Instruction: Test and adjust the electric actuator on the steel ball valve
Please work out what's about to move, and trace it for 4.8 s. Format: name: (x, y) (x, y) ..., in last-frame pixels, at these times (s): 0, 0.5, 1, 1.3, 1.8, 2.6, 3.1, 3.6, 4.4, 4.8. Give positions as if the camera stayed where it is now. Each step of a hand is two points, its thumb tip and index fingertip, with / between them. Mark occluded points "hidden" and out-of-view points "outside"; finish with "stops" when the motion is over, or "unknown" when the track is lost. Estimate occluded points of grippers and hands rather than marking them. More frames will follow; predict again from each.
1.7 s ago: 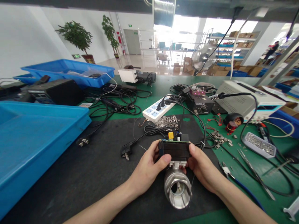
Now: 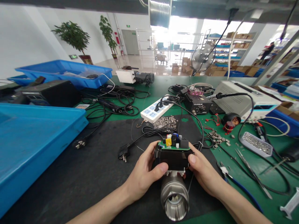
steel ball valve with black electric actuator: (174, 175) (174, 176) (178, 189) (187, 205) (184, 207) (183, 209) (183, 211) (178, 210) (180, 209) (180, 220)
left hand: (168, 163)/(167, 142) (167, 166)/(167, 143) (174, 214)/(168, 153) outside/(176, 175) outside/(175, 177) outside/(175, 178) outside/(174, 176) outside/(172, 177) outside/(169, 174) outside/(163, 181)
right hand: (186, 155)/(175, 143) (187, 156)/(175, 142) (200, 165)/(189, 146) (214, 223)/(202, 198) (218, 221)/outside outside outside (201, 219)/outside outside/(199, 189) outside/(189, 174)

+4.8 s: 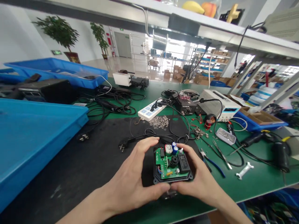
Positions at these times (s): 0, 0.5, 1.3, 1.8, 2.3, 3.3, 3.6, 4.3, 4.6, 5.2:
steel ball valve with black electric actuator: (171, 168) (169, 169) (173, 172) (175, 172) (175, 171) (173, 172) (173, 172) (171, 151) stops
left hand: (164, 184)/(162, 145) (156, 180)/(162, 176) (172, 167)/(177, 165) (175, 168)/(177, 167) (174, 168)/(176, 164) (171, 168)/(176, 166) (172, 167)/(176, 167) (168, 134)/(166, 136) (168, 133)/(165, 135) (166, 133)/(162, 135)
right hand: (173, 186)/(177, 146) (164, 190)/(176, 144) (172, 187)/(180, 146) (172, 188)/(181, 146) (173, 187)/(180, 146) (172, 187)/(180, 145) (172, 187)/(180, 146) (171, 141)/(168, 133) stops

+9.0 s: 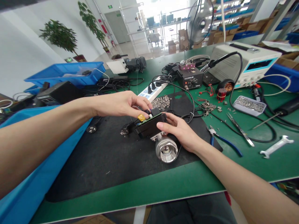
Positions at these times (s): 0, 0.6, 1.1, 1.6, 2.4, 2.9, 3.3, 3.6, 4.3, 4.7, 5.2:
steel ball valve with black electric actuator: (158, 135) (158, 136) (158, 136) (158, 135) (158, 135) (158, 136) (157, 139) (154, 143) (155, 143) (155, 142) (156, 140)
left hand: (149, 117)/(150, 119) (148, 118)/(147, 120) (149, 118)/(147, 120) (149, 118)/(148, 120) (148, 118)/(150, 119) (147, 119)/(150, 118) (148, 122)/(151, 121) (141, 132)/(145, 128) (143, 132)/(145, 128) (143, 129)/(145, 125) (142, 127)/(145, 122)
right hand: (157, 125)/(159, 113) (157, 125)/(158, 113) (157, 125)/(158, 113) (157, 125)/(158, 113) (158, 125)/(158, 113) (157, 126)/(158, 114) (155, 133)/(158, 115) (152, 143)/(156, 117) (152, 141)/(155, 117) (154, 139)/(156, 117) (155, 136)/(156, 117)

